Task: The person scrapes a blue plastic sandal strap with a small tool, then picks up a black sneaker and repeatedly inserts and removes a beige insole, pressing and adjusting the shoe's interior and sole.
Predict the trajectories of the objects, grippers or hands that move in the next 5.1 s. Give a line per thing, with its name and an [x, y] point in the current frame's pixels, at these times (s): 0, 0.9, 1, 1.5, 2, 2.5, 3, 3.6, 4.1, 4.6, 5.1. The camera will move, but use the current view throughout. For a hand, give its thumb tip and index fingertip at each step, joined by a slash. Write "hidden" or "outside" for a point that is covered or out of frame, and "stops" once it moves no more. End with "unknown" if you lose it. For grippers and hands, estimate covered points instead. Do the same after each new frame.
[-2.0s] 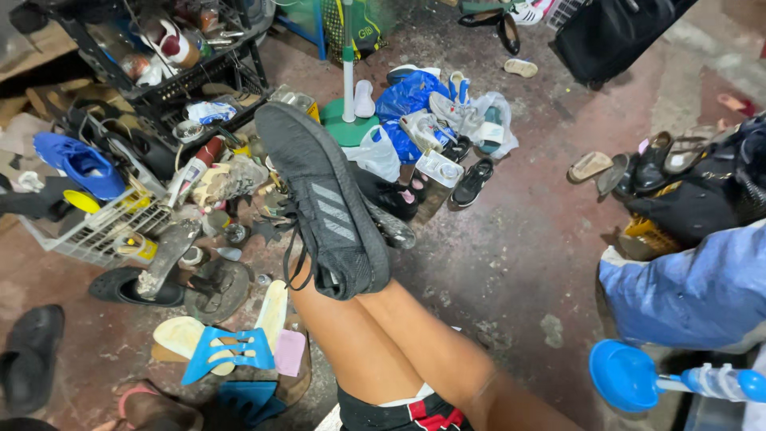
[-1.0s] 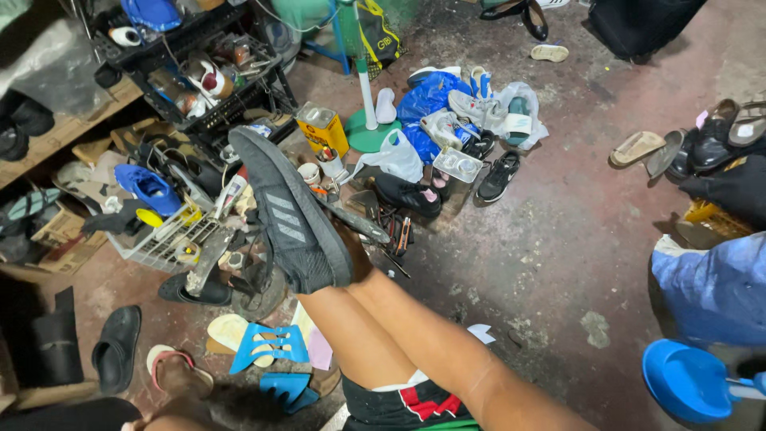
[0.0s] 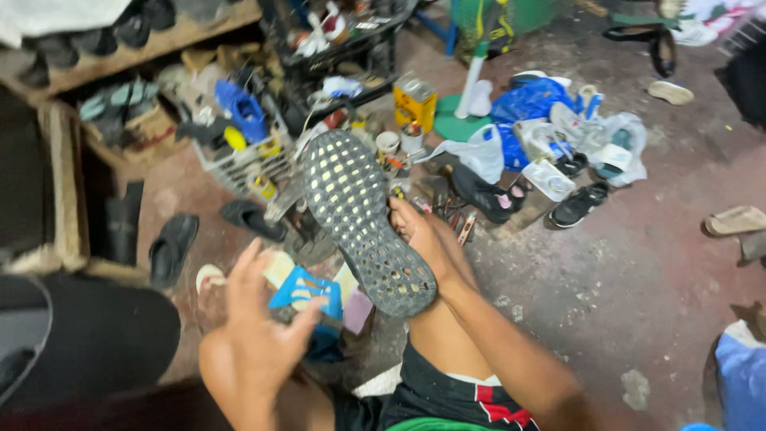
black sneaker with grey stripes: [365, 225] [325, 277] [318, 272] [315, 286] [333, 285] [328, 296] [331, 308] [335, 262] [331, 243] stops
black perforated rubber outsole: [367, 223] [325, 277] [318, 272] [277, 257] [319, 246] [303, 262] [276, 248] [340, 297] [326, 323] [325, 316] [325, 325]
left hand: [315, 305]/[272, 264] [302, 304]/[313, 269] [298, 292]/[309, 264] [274, 268]/[278, 275] [314, 279]/[296, 270] [290, 272]/[294, 275] [284, 266]/[286, 269] [306, 303]/[298, 252] [297, 297]/[289, 258] [303, 304]/[295, 270] [309, 306]/[297, 268]
right hand: [370, 243]/[371, 198] [336, 288]/[330, 268] [335, 286]/[326, 264] [319, 300]/[318, 274] [343, 292]/[350, 277] [327, 295]/[328, 255] [336, 303]/[332, 267] [357, 277]/[342, 250] [344, 274]/[344, 259] [342, 275]/[339, 258] [350, 268]/[342, 250]

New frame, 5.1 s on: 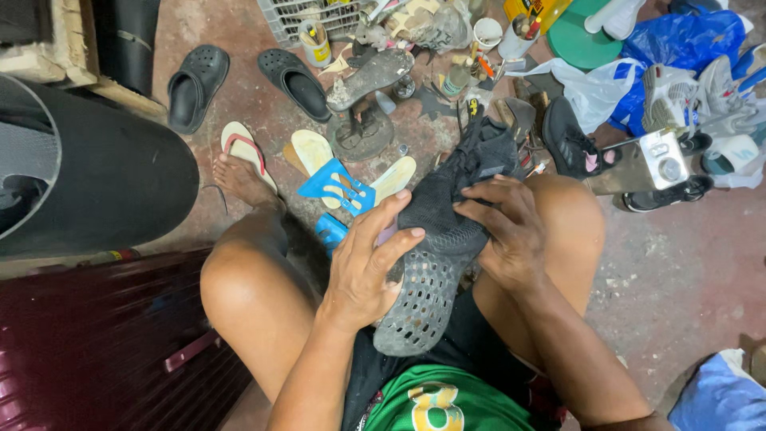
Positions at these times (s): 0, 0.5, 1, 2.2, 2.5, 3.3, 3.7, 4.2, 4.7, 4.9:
black sneaker with grey stripes: [457, 194] [457, 199] [469, 208] [460, 193] [454, 200] [453, 206] [447, 206] [454, 206] [457, 209] [447, 204]
black perforated rubber outsole: [419, 299] [433, 301] [467, 251] [469, 266] [470, 276] [464, 279] stops
left hand: [400, 265]/[415, 229] [426, 265]/[429, 217] [431, 239]/[478, 192] [439, 250]/[501, 205] [439, 252]/[499, 207] [433, 257]/[489, 214] stops
right hand: [457, 228]/[461, 206] [460, 228]/[466, 199] [557, 209]/[581, 168] [571, 219]/[566, 207] [582, 221]/[574, 207] [571, 225]/[563, 214] [567, 222]/[558, 209] [567, 226]/[560, 212] stops

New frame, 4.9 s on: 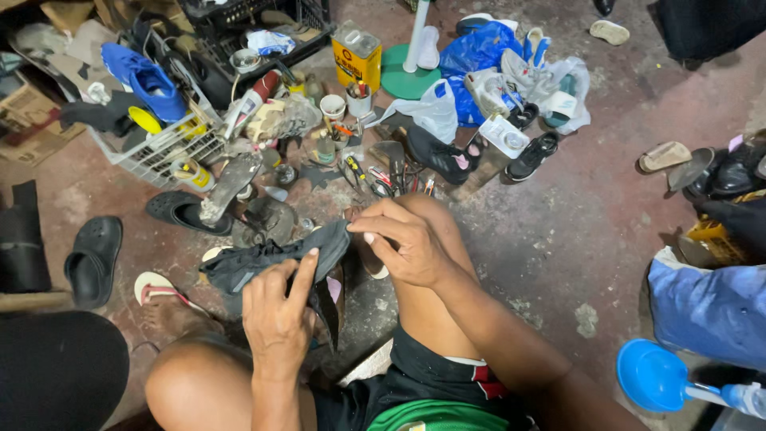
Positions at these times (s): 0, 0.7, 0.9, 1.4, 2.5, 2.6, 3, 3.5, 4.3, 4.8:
black sneaker with grey stripes: [275, 260] [263, 260] [275, 262] [338, 287] [344, 387] [343, 389] [319, 377] [306, 368] [294, 366] [293, 366]
black perforated rubber outsole: [326, 309] [332, 314] [329, 313] [349, 303] [310, 379] [298, 376] [268, 361] [220, 320] [219, 328] [208, 334]
left hand: [297, 305]/[310, 251] [295, 293]/[323, 245] [298, 303]/[324, 250] [326, 303]/[304, 264] [269, 367]/[275, 347] [265, 364]/[265, 346] [236, 346]/[229, 334] [265, 346]/[245, 334] [226, 333]/[231, 324] [231, 356]/[223, 334]
right hand: [370, 236]/[354, 227] [395, 227]/[376, 219] [397, 230]/[383, 220] [392, 254]/[375, 224] [307, 341]/[284, 306] [306, 343]/[283, 310] [294, 355]/[272, 315] [290, 345]/[281, 327] [294, 363]/[287, 341] [300, 366]/[290, 342]

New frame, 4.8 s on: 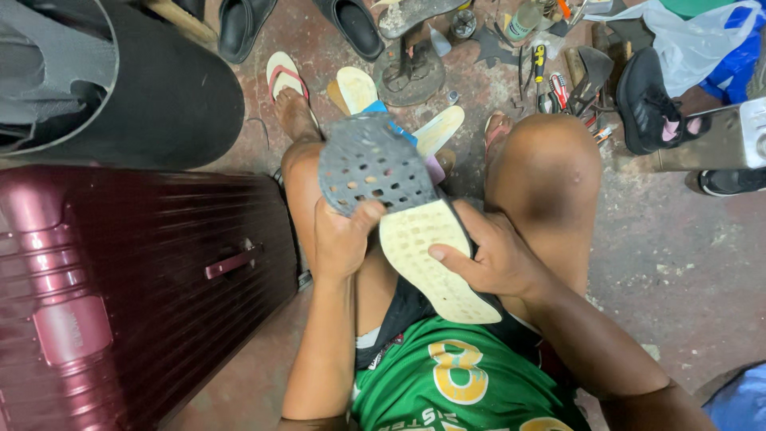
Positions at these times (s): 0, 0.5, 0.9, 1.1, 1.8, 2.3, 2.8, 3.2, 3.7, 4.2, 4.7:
black sneaker with grey stripes: [431, 249] [433, 258] [429, 261] [425, 262] [438, 240] [529, 189] outside outside outside [706, 192] [623, 175]
black perforated rubber outsole: [373, 165] [375, 178] [374, 172] [369, 170] [355, 142] [406, 141] [500, 95] [607, 83] [613, 216] stops
left hand: [383, 202]/[379, 172] [397, 200]/[396, 190] [386, 180]/[393, 174] [374, 172]/[387, 166] [378, 167]/[377, 150] [449, 181]/[453, 163] [555, 128]/[559, 121] [684, 158]/[636, 149] [762, 373]/outside [675, 231]/[690, 226] [587, 121]/[591, 102]
right hand: [433, 251]/[434, 222] [427, 252]/[425, 219] [423, 262]/[433, 235] [419, 271]/[429, 242] [449, 256]/[447, 222] [540, 228]/[545, 204] outside outside outside [726, 207]/[669, 171] [684, 199]/[596, 184]

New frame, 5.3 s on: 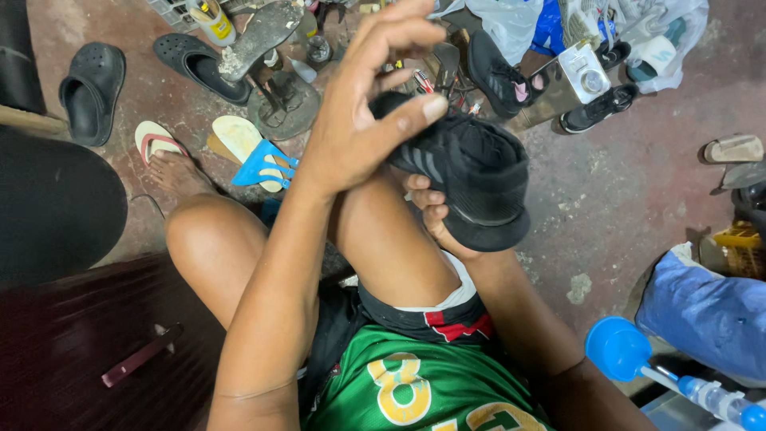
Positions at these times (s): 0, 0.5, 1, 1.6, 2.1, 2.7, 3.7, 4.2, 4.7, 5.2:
black sneaker with grey stripes: [461, 168] [467, 176] [434, 182] [415, 117] [433, 115] [535, 202] [537, 174] stops
black sneaker with grey stripes: [497, 74] [497, 74] [497, 74] [497, 74] [497, 74] [497, 74] [488, 63] [507, 96] [542, 78] [282, 4]
left hand: [425, 113]/[424, 43] [392, 157]/[394, 138] [345, 167]/[348, 146] [352, 189]/[333, 168] [380, 197]/[359, 124] [448, 170]/[433, 169] [462, 148]/[443, 144] [459, 138]/[435, 139] [437, 137]/[424, 139] [313, 135]/[281, 41]
right hand: [472, 152]/[422, 154] [455, 172]/[408, 183] [407, 176]/[363, 197] [429, 155]/[423, 112] [483, 156]/[496, 97] [565, 203]/[540, 186] [484, 90]/[504, 60] [515, 80]/[523, 88] [568, 89]/[563, 96] [345, 46]/[359, 53]

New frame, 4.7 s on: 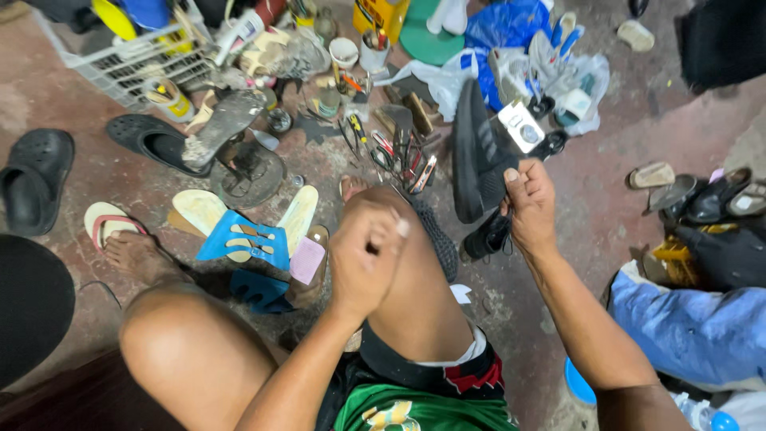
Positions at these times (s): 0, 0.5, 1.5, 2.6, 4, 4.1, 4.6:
black sneaker with grey stripes: [485, 153] [216, 157] [183, 176] [226, 167] [333, 121] [337, 123] [289, 120]
left hand: [405, 225]/[393, 227] [297, 252]/[257, 163] [220, 220]/[191, 173] [295, 229]/[192, 175] [290, 235]/[278, 214] [292, 233]/[282, 216] [276, 203]/[269, 185]
right hand: [508, 167]/[505, 172] [320, 175]/[332, 177] [281, 174]/[311, 194] [271, 182]/[262, 127] [314, 134]/[349, 79] [319, 129]/[353, 76] [271, 203]/[326, 89]

